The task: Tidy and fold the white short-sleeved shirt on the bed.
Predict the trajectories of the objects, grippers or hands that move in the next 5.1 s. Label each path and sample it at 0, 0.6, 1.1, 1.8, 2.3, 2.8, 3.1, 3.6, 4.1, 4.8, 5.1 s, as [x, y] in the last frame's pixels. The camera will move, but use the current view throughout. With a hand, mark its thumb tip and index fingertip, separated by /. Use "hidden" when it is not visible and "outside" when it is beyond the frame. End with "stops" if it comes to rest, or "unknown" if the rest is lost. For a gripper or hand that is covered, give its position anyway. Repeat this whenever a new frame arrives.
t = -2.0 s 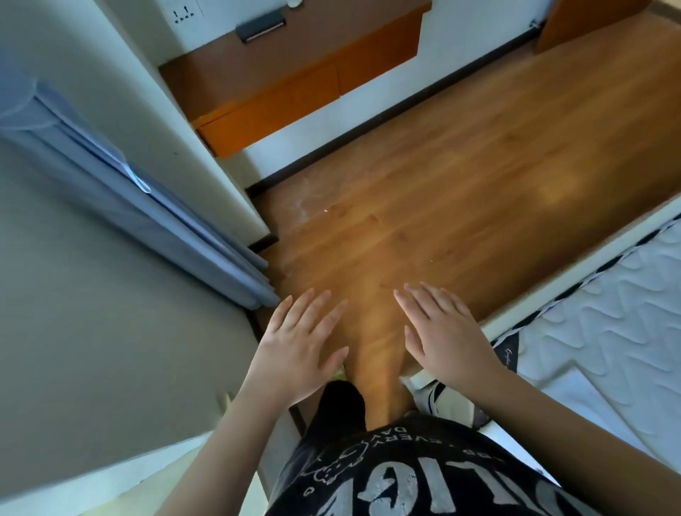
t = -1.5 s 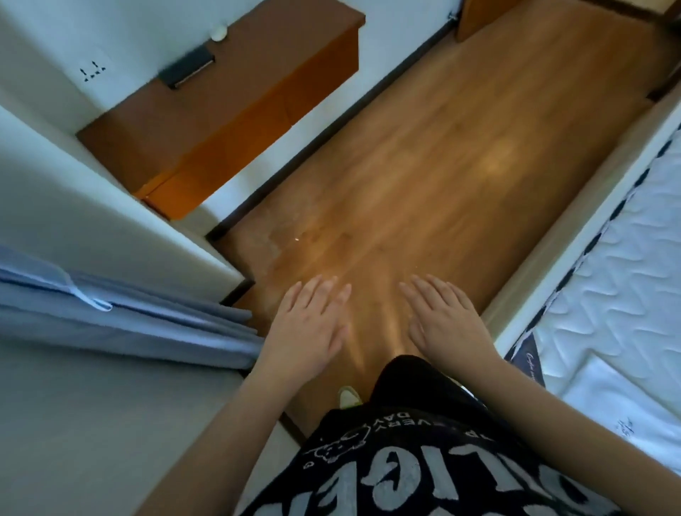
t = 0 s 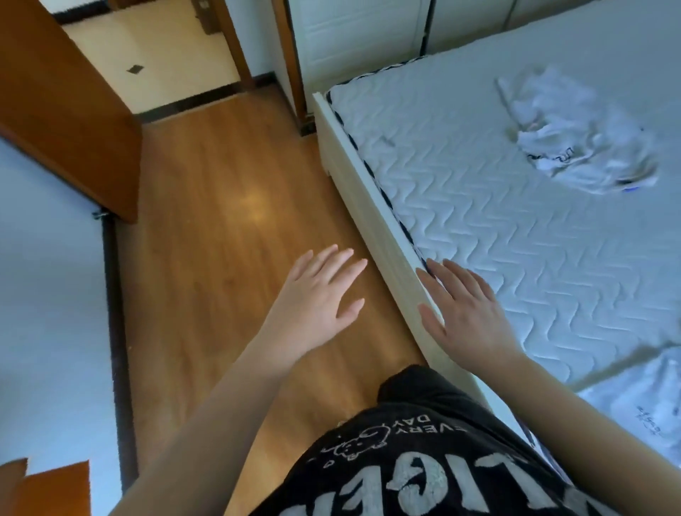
white T-shirt with black lettering: [577, 133] [577, 133] [577, 133] [577, 133] [577, 133] [577, 133] [571, 135] [565, 133] [553, 164] [553, 187] [551, 186]
left hand: [360, 299]/[358, 261] [451, 169]/[462, 147] [466, 81]/[488, 61] [507, 110]/[530, 97] [529, 157]/[551, 146] [546, 179]/[554, 168] [544, 178]/[556, 172] [531, 188]/[545, 186] [510, 230]/[512, 231] [491, 184]/[505, 177] [499, 183]/[499, 182]
right hand: [424, 302]/[425, 277] [502, 183]/[513, 159] [519, 120]/[544, 108] [551, 127]/[578, 119] [553, 148]/[578, 137] [557, 177]/[583, 176] [565, 182]/[578, 178] [559, 187]/[567, 187] [538, 235]/[541, 239] [492, 211]/[520, 211] [507, 219]/[519, 215]

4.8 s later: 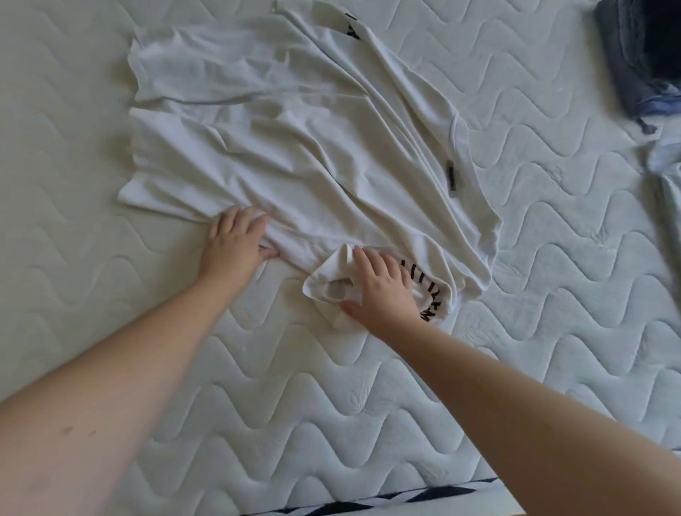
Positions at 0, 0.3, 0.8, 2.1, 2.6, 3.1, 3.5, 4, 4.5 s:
white T-shirt with black lettering: [314, 149] [313, 155] [327, 215] [346, 252] [398, 250] [398, 249] [380, 231] [378, 255] [376, 328]
left hand: [268, 254]/[262, 222] [277, 248]/[272, 243] [378, 367]/[367, 376] [384, 430]/[384, 444] [404, 394]/[418, 379] [277, 342]/[264, 295] [242, 295]/[229, 291] [213, 347]/[215, 362] [186, 442]/[181, 446]
right hand: [340, 299]/[356, 246] [366, 280]/[362, 250] [382, 348]/[388, 354] [457, 394]/[446, 404] [521, 408]/[530, 400] [439, 410]/[467, 403] [461, 407]/[473, 397] [481, 447]/[475, 443] outside

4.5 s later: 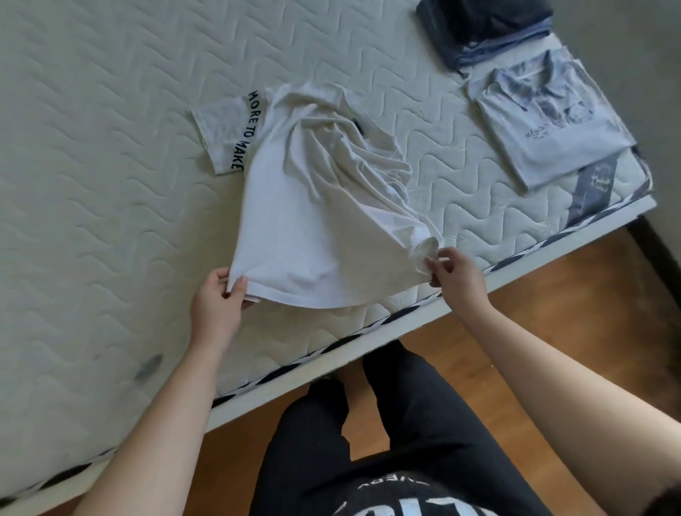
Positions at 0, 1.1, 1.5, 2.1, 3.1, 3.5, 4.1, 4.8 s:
white T-shirt with black lettering: [325, 191] [352, 263] [373, 268] [346, 270] [318, 233] [254, 36] outside [243, 112]
left hand: [241, 279]/[240, 278] [209, 347]/[218, 332] [245, 370]/[229, 350] [236, 382]/[228, 387] [200, 311]/[209, 314] outside unknown
right hand: [428, 258]/[430, 261] [540, 278]/[541, 280] [548, 285]/[529, 285] [508, 277]/[511, 294] [444, 261]/[442, 266] outside outside [409, 135]/[409, 146]

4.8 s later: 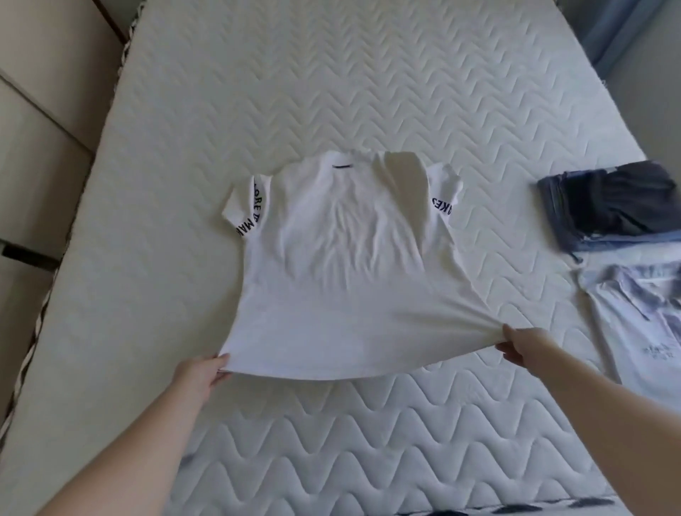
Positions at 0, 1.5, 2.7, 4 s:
white T-shirt with black lettering: [349, 261] [363, 337] [374, 346] [374, 346]
left hand: [228, 362]/[228, 359] [241, 511]/[234, 511] [307, 359]/[297, 336] [285, 331]/[287, 317]
right hand: [506, 329]/[503, 339] [533, 502]/[536, 503] [359, 354]/[364, 327] [293, 268]/[297, 249]

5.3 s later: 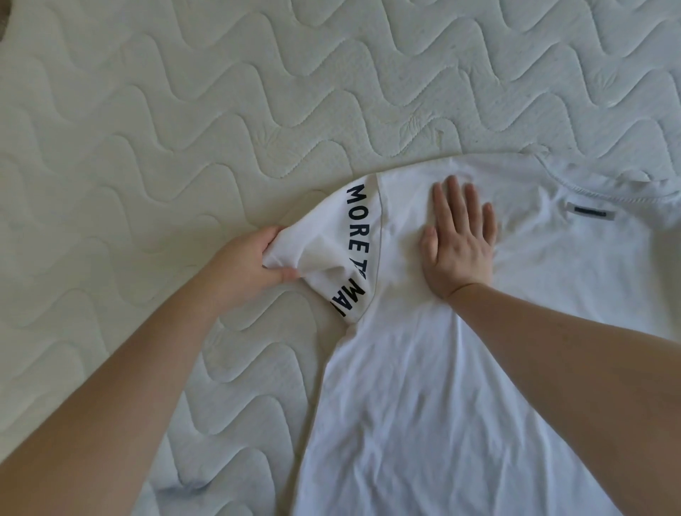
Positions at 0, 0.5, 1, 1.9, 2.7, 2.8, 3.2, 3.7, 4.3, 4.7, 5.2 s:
white T-shirt with black lettering: [532, 399] [538, 396] [539, 395] [532, 401] [521, 397] [521, 397] [529, 392] [523, 389] stops
left hand: [301, 272]/[299, 239] [311, 267]/[308, 255] [284, 246]/[288, 261] [314, 339]/[286, 352] [384, 205]/[365, 183] [391, 187]/[366, 171] [381, 175]/[373, 160] [406, 235]/[404, 199] [411, 246]/[412, 205] [407, 247]/[409, 204] [426, 235]/[425, 191]
right hand: [431, 226]/[442, 187] [431, 228]/[443, 186] [431, 228]/[444, 185] [432, 228]/[444, 185] [431, 229]/[442, 185] [431, 230]/[441, 185] [428, 233]/[440, 187] [443, 233]/[457, 185] [492, 199]/[508, 158] [492, 274]/[511, 233] [551, 277]/[560, 236]

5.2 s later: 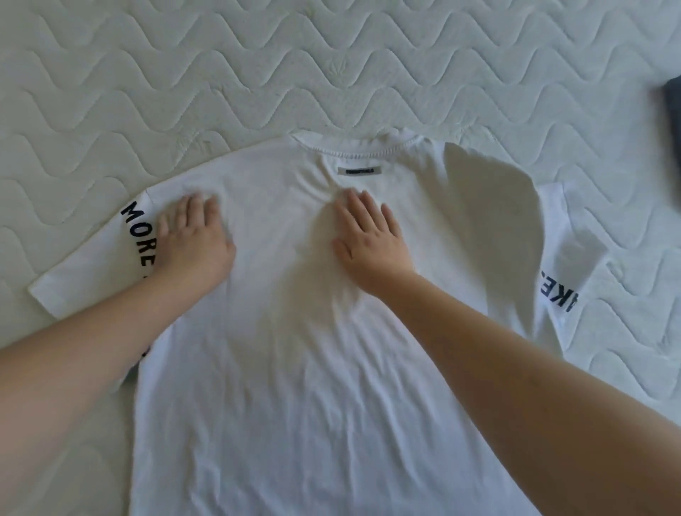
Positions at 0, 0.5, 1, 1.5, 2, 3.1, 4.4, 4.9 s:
white T-shirt with black lettering: [346, 356] [346, 356] [349, 354] [360, 349] [349, 348] [319, 360] [317, 364] [344, 360]
left hand: [224, 234]/[212, 196] [479, 228]/[473, 189] [489, 227]/[469, 194] [486, 235]/[476, 198] [483, 236]/[477, 199] stops
right hand: [340, 237]/[339, 199] [563, 250]/[569, 215] [568, 253]/[572, 258] [592, 251]/[612, 225] [560, 193]/[553, 195] [554, 340]/[552, 335] [547, 343]/[556, 336] [583, 261]/[605, 250]

